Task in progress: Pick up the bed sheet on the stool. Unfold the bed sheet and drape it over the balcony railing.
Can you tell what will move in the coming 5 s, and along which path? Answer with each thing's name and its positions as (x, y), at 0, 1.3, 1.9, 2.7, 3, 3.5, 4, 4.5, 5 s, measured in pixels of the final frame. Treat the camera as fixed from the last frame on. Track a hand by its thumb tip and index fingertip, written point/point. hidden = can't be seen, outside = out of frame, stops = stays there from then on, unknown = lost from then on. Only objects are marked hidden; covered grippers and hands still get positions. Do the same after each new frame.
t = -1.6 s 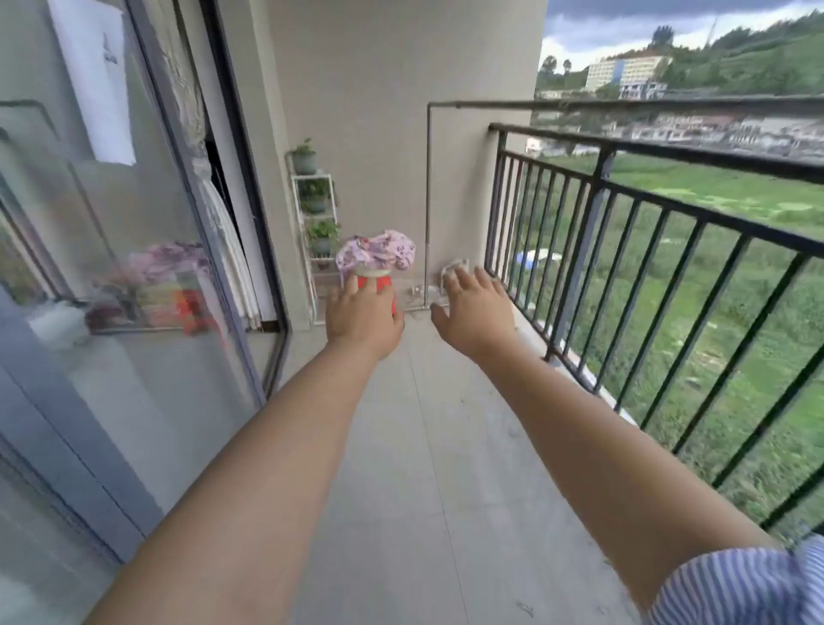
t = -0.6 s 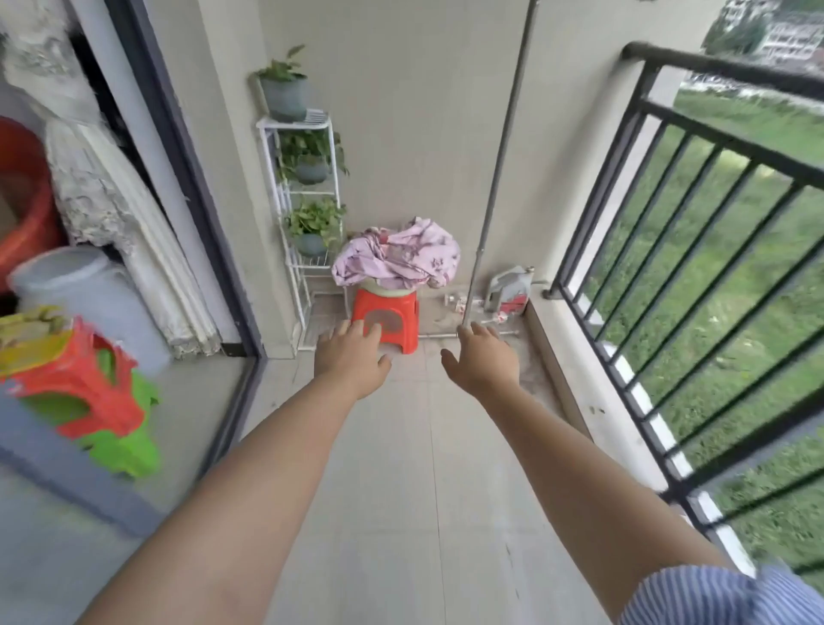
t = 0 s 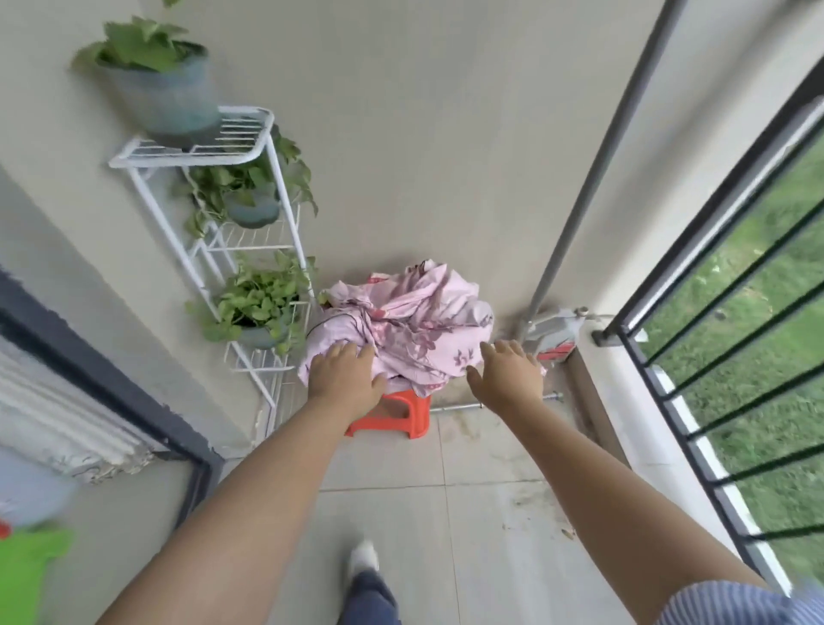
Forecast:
pink floral bed sheet: (402, 325) (401, 276) (433, 103) outside (704, 524) (762, 496) outside outside outside
left hand: (381, 371)/(369, 343) (378, 252)/(387, 245) outside unknown
right hand: (471, 366)/(482, 353) (448, 252)/(450, 260) outside/(526, 6) unknown

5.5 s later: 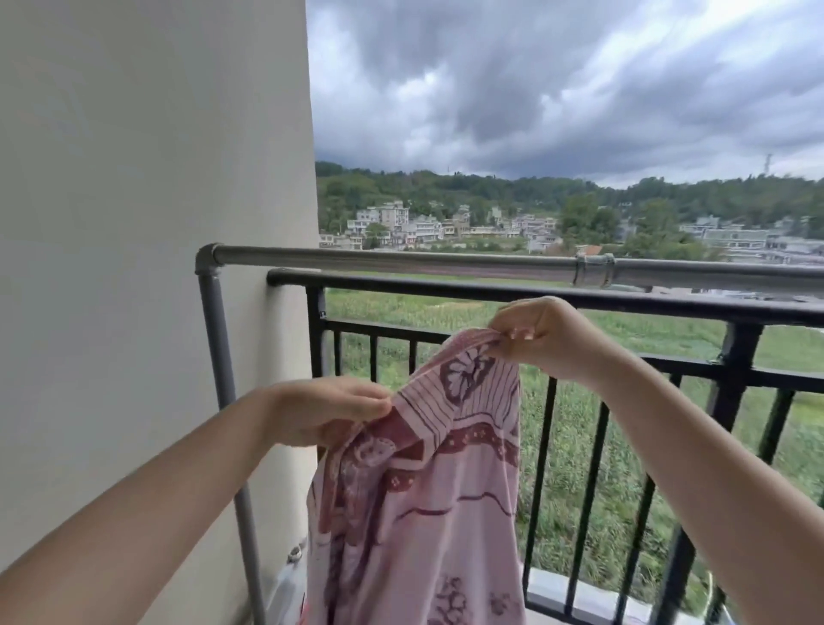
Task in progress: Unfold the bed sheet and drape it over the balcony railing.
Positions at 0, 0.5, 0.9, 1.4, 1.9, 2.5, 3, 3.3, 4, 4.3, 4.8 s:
pink floral bed sheet: (422, 496) (464, 474) (427, 451) (471, 426) (475, 441) (448, 494) (452, 484) (399, 498) (335, 430) (314, 324) (393, 243)
left hand: (410, 435)/(421, 438) (393, 311)/(397, 325) (402, 290)/(410, 285) (450, 339)/(453, 329) (401, 316)/(393, 322) (380, 356)/(387, 371) (346, 462)/(353, 469) (237, 315)/(242, 324) (149, 292)/(158, 298) (225, 211)/(176, 186) (346, 180)/(336, 127)
right hand: (483, 345)/(468, 341) (495, 395)/(528, 387) (457, 328)/(446, 356) (485, 254)/(494, 277) (534, 285)/(538, 314) (487, 383)/(505, 389) (492, 255)/(492, 260) (434, 350)/(472, 330) (459, 212)/(470, 237) (488, 172)/(461, 176) (463, 156)/(491, 110)

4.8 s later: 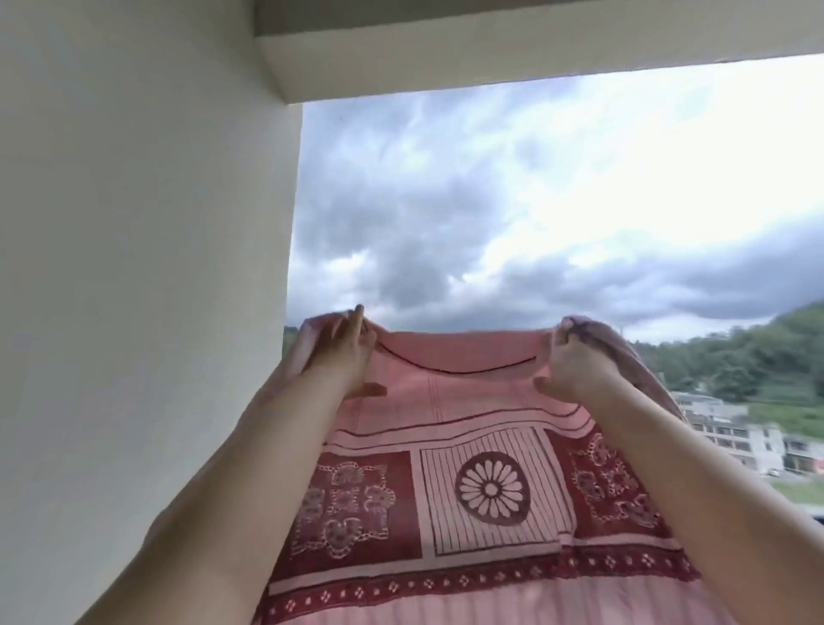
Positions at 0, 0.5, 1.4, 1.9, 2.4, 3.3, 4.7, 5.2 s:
pink floral bed sheet: (463, 483) outside (436, 571) outside outside outside outside outside
left hand: (385, 389)/(371, 328) (406, 461)/(391, 479) (354, 363)/(364, 352) (292, 531)/(256, 520) (222, 408)/(238, 399) (337, 479)/(320, 497) (558, 503)/(540, 513) (625, 532)/(639, 539)
right hand: (535, 370)/(556, 324) (462, 500)/(453, 496) (488, 376)/(474, 360) (433, 420)/(433, 420) (358, 567)/(381, 526) (428, 499)/(420, 497) (575, 435)/(597, 446) outside

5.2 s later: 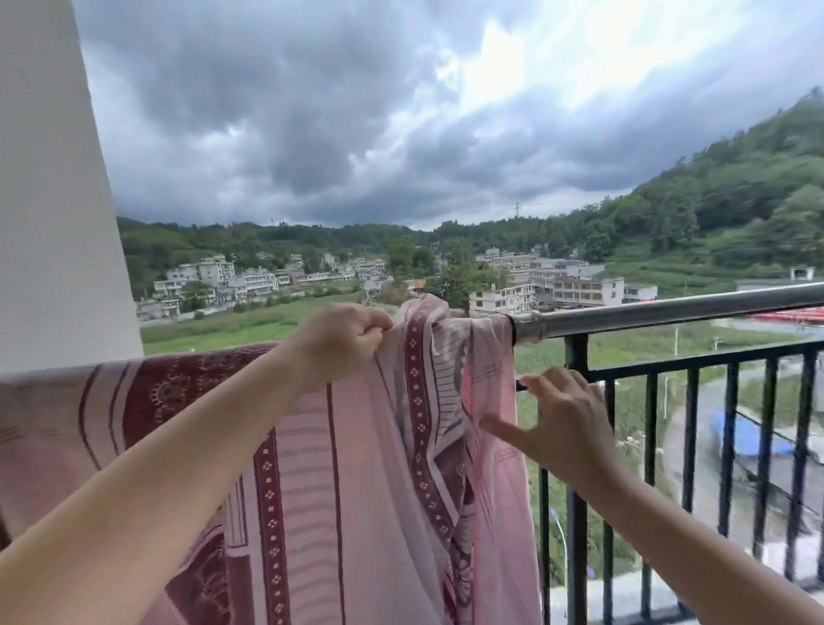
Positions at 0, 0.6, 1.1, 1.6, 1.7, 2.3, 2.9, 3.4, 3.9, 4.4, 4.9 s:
pink floral bed sheet: (328, 483) (496, 441) (544, 419) (568, 469) (567, 469) (698, 318) (685, 364) (726, 439) (798, 426) (768, 305) outside
left hand: (381, 324)/(400, 330) (503, 321)/(480, 313) (600, 292)/(589, 294) (628, 318)/(599, 308) (622, 323)/(594, 302) (623, 189)/(616, 198) (673, 247)/(674, 261) (760, 293)/(746, 277) (762, 286)/(737, 291) (754, 217)/(717, 200) outside
right hand: (482, 410)/(521, 398) (633, 182)/(631, 186) (601, 266)/(599, 259) (640, 442)/(667, 439) (641, 416)/(652, 435) (757, 133)/(740, 135) (663, 249)/(690, 250) outside outside outside outside

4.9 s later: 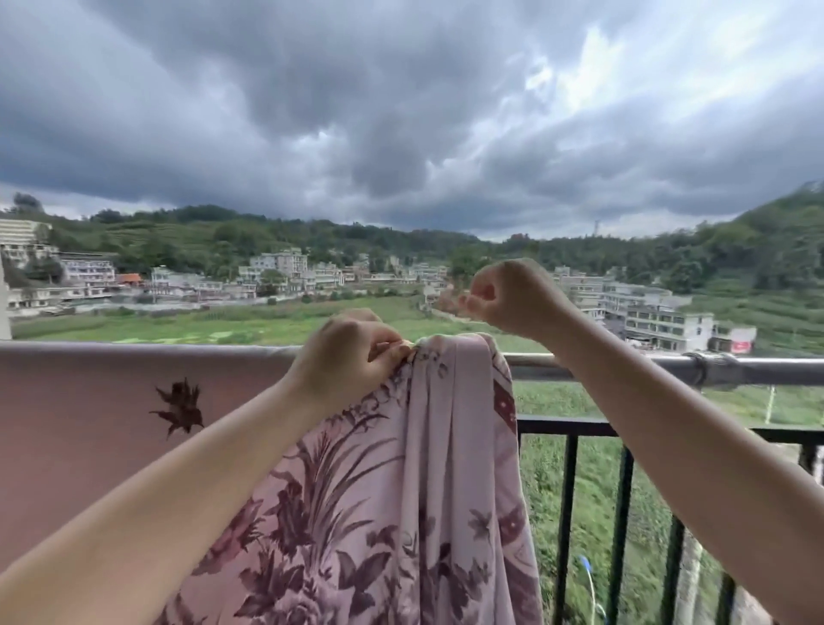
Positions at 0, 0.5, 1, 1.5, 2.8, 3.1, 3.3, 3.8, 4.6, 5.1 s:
pink floral bed sheet: (315, 483) (306, 503) (479, 434) (572, 437) (639, 511) (727, 537) (781, 505) outside outside outside
left hand: (402, 340)/(401, 331) (423, 344)/(409, 337) (353, 303)/(350, 326) (670, 315)/(621, 309) (734, 349)/(723, 347) (725, 342)/(708, 345) (758, 332)/(734, 340) outside outside outside
right hand: (461, 298)/(479, 314) (464, 488)/(465, 507) (761, 178)/(768, 222) (702, 249)/(733, 266) (803, 474)/(814, 485) outside outside outside outside outside

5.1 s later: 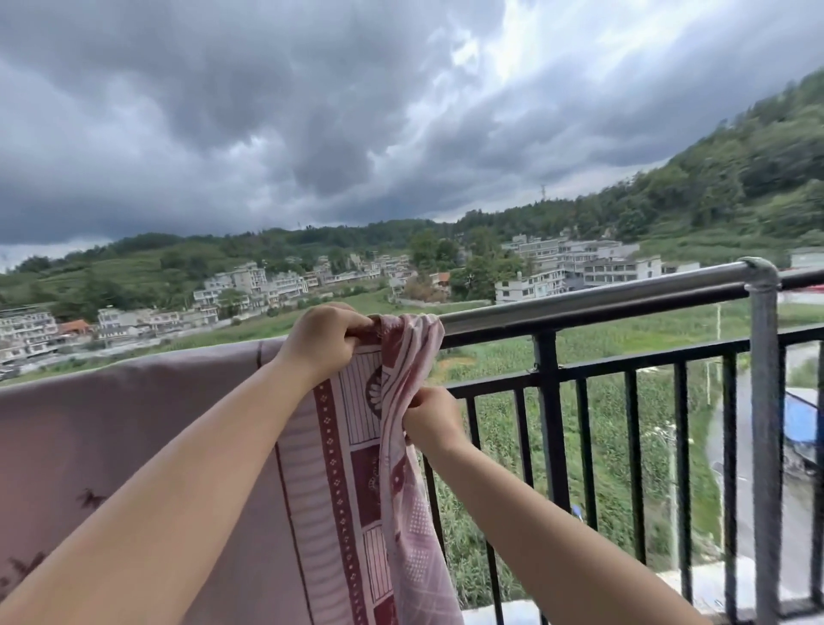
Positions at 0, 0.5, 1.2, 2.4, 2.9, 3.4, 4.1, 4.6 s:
pink floral bed sheet: (270, 490) (320, 458) (287, 457) (340, 431) (360, 384) (377, 384) (420, 403) (550, 345)
left hand: (352, 332)/(368, 312) (391, 315)/(371, 302) (369, 305)/(367, 314) (336, 345)/(338, 344) (351, 285)/(335, 278) (348, 296)/(346, 293) (464, 318)/(457, 305) (507, 254)/(502, 255)
right hand: (406, 411)/(390, 416) (474, 356)/(471, 358) (410, 397)/(416, 376) (472, 223)/(468, 238) (434, 163)/(438, 164) (438, 264)/(443, 263) (569, 309)/(561, 325) (681, 154)/(691, 165)

